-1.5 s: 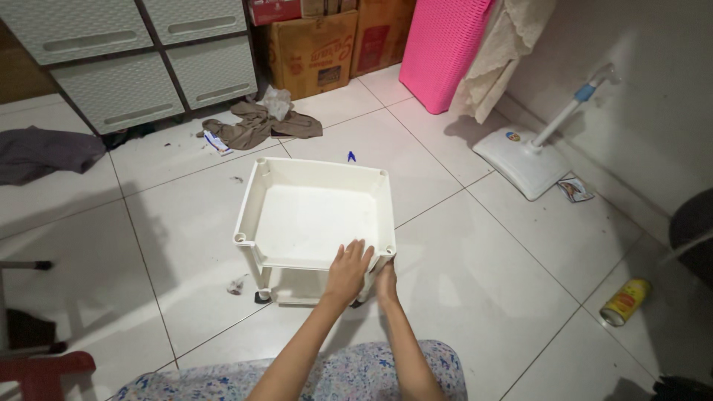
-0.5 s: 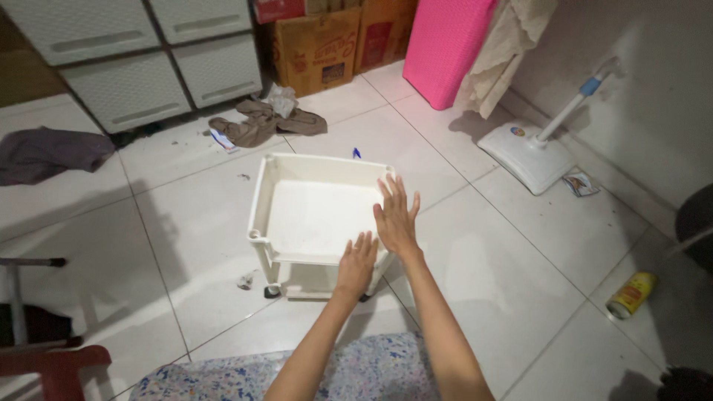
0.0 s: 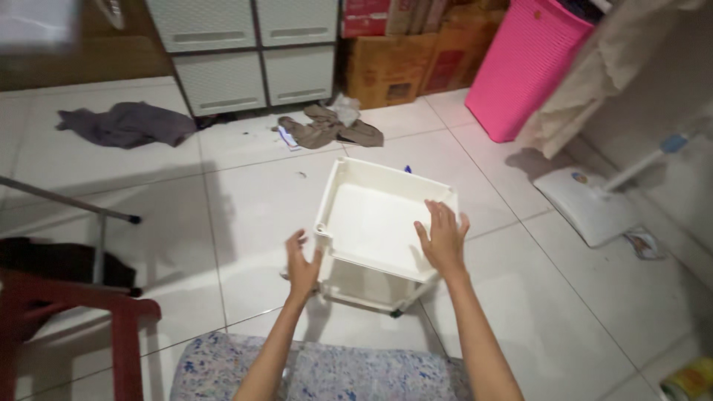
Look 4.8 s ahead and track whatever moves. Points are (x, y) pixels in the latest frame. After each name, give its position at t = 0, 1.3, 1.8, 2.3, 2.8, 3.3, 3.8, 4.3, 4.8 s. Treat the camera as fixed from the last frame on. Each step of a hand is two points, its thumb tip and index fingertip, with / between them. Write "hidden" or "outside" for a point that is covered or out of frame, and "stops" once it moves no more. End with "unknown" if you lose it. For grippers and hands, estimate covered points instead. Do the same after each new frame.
white plastic wheeled trolley: (381, 234) (412, 236) (402, 230) (401, 225) (403, 228) (401, 219) (398, 218) (394, 235) (396, 233)
left hand: (319, 250)/(304, 233) (380, 270)/(365, 269) (337, 263)/(330, 257) (361, 256)/(358, 244) (361, 259)/(359, 249) (356, 259)/(353, 252) (353, 271)/(361, 262) (333, 255)/(324, 243) (337, 255)/(337, 251)
right hand: (414, 227)/(424, 204) (348, 219)/(355, 189) (368, 244)/(369, 223) (400, 260)/(403, 253) (374, 250)/(376, 248) (340, 206)/(355, 179) (365, 239)/(367, 205) (444, 266)/(432, 253) (352, 245)/(352, 242)

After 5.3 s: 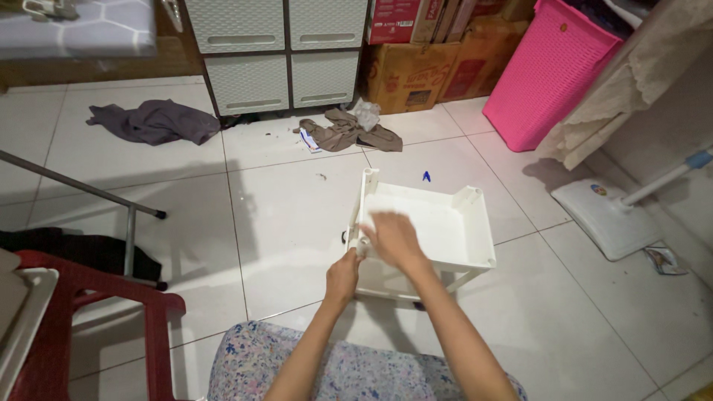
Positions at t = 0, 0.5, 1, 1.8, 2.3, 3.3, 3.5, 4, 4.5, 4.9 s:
white plastic wheeled trolley: (421, 236) (422, 241) (416, 233) (424, 221) (414, 225) (430, 242) (433, 244) (423, 245) (406, 238) (368, 233)
left hand: (362, 258)/(356, 258) (354, 267)/(356, 265) (341, 259)/(331, 248) (376, 262)/(375, 257) (366, 278)/(368, 266) (369, 271)/(368, 265) (368, 274)/(369, 257) (368, 232)/(349, 212) (355, 229)/(349, 194) (325, 234)/(314, 219)
right hand: (362, 228)/(375, 218) (336, 225)/(361, 196) (392, 260)/(382, 231) (370, 205)/(392, 176) (377, 260)/(379, 260) (354, 213)/(371, 180) (340, 231)/(352, 202) (421, 211)/(437, 190) (459, 243)/(487, 221) (420, 229)/(433, 204)

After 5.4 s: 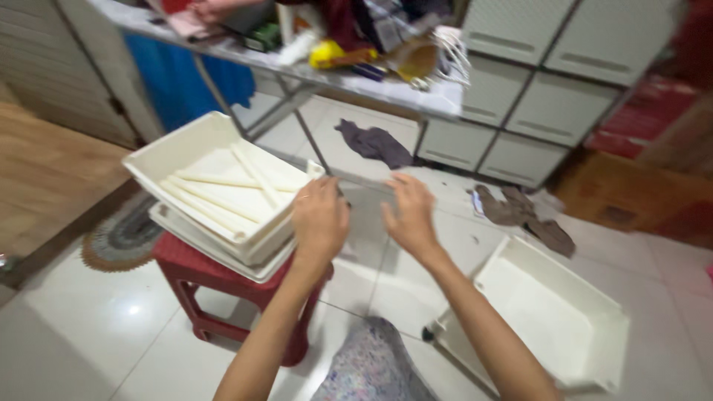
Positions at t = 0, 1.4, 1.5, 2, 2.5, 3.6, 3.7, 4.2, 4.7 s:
white plastic wheeled trolley: (535, 323) (554, 357) (568, 365) (577, 373) (580, 371) (596, 368) (596, 370) (573, 376) (590, 379)
white plastic pole: (256, 175) (628, 287) (641, 280) (638, 258) (615, 244) (600, 236) (603, 238) (595, 242) (589, 252)
left hand: (345, 205)/(337, 189) (520, 299)/(513, 277) (518, 304)/(524, 286) (521, 313)/(528, 293) (519, 313)/(527, 292) (521, 317)/(527, 294) (521, 317)/(526, 293) (509, 309)/(518, 294) (518, 313)/(525, 298)
right hand: (387, 209)/(389, 186) (655, 302)/(658, 304) (661, 291)/(663, 297) (643, 256)/(653, 266) (609, 222)/(610, 240) (605, 213)/(586, 230) (605, 212)/(586, 231) (564, 232)/(568, 250) (576, 244)/(556, 258)

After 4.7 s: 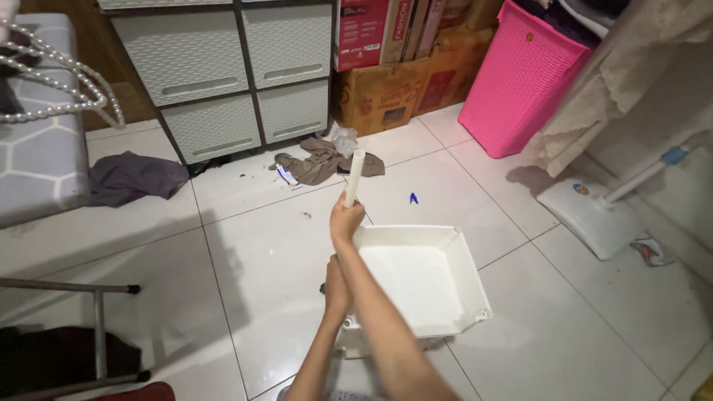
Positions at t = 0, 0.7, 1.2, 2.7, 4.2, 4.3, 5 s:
white plastic wheeled trolley: (410, 287) (409, 287) (413, 281) (407, 287) (406, 273) stops
left hand: (343, 273)/(339, 256) (344, 276)/(339, 255) (347, 272)/(342, 254) (344, 274)/(340, 255) (340, 256)/(336, 245) (344, 269)/(335, 248) (345, 270)/(337, 252)
right hand: (342, 186)/(338, 206) (334, 183)/(348, 201) (343, 173)/(341, 191) (332, 174)/(347, 190) (335, 170)/(335, 185) (330, 180)/(338, 192) (342, 159)/(338, 181)

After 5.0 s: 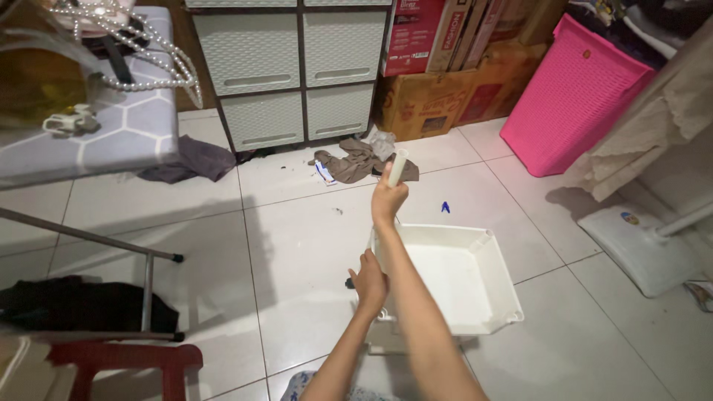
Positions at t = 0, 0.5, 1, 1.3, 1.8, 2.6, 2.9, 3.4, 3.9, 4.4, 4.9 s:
white plastic wheeled trolley: (441, 286) (379, 300) (379, 300) (379, 300) (379, 300) (379, 300) (422, 324) (431, 319) (439, 313) (445, 311) (438, 312)
white plastic pole: (391, 190) (363, 208) (367, 192) (367, 192) (367, 192) (367, 192) (378, 200) (371, 191) (367, 203) (377, 208) (370, 216)
bunch of white plastic poles: hidden hidden outside outside outside (305, 279) (340, 291) (350, 290) (350, 300) (358, 302) (353, 302)
left hand: (377, 273)/(371, 254) (291, 299)/(275, 279) outside outside outside (331, 262)/(307, 258) (366, 275)/(337, 267) (360, 277)/(348, 274) (366, 285)/(360, 283) stops
right hand: (386, 162)/(380, 184) (352, 191)/(383, 190) outside outside outside (365, 231)/(377, 209) (365, 201)/(361, 204) (355, 187)/(356, 208) (350, 214)/(369, 220) (364, 180)/(364, 207) (348, 207)/(367, 220)

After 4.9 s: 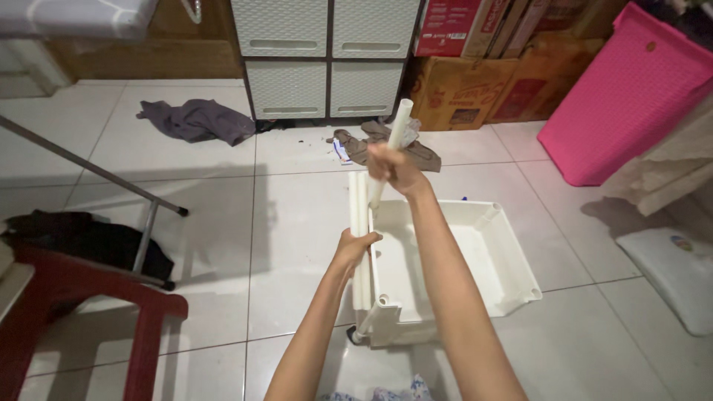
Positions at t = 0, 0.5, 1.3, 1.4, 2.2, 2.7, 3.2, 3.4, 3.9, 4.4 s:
white plastic wheeled trolley: (446, 271) (452, 275) (445, 270) (444, 267) (435, 235) stops
white plastic pole: (390, 153) (400, 153) (386, 116) stops
bunch of white plastic poles: (360, 241) (366, 241) (339, 231) (341, 227) (357, 212) (333, 214) (342, 219) (359, 228) (363, 233) (362, 233)
white plastic pole: hidden hidden hidden hidden (371, 204) (419, 188) (415, 193) (405, 194) stops
left hand: (379, 237)/(375, 238) (380, 236)/(379, 234) (340, 206)/(345, 211) (343, 205)/(349, 208) (362, 194)/(370, 193) (344, 193)/(346, 197) (358, 203)/(359, 210) (373, 212)/(372, 217) (378, 220)/(375, 229) (377, 220)/(375, 226)
right hand: (370, 147)/(387, 165) (382, 148)/(381, 172) (366, 283)/(379, 269) (365, 271)/(375, 260) (374, 228)/(377, 233) (394, 194)/(395, 223) (384, 205)/(393, 232) (375, 211)/(386, 234) (391, 192)/(405, 215) (385, 179)/(390, 211)

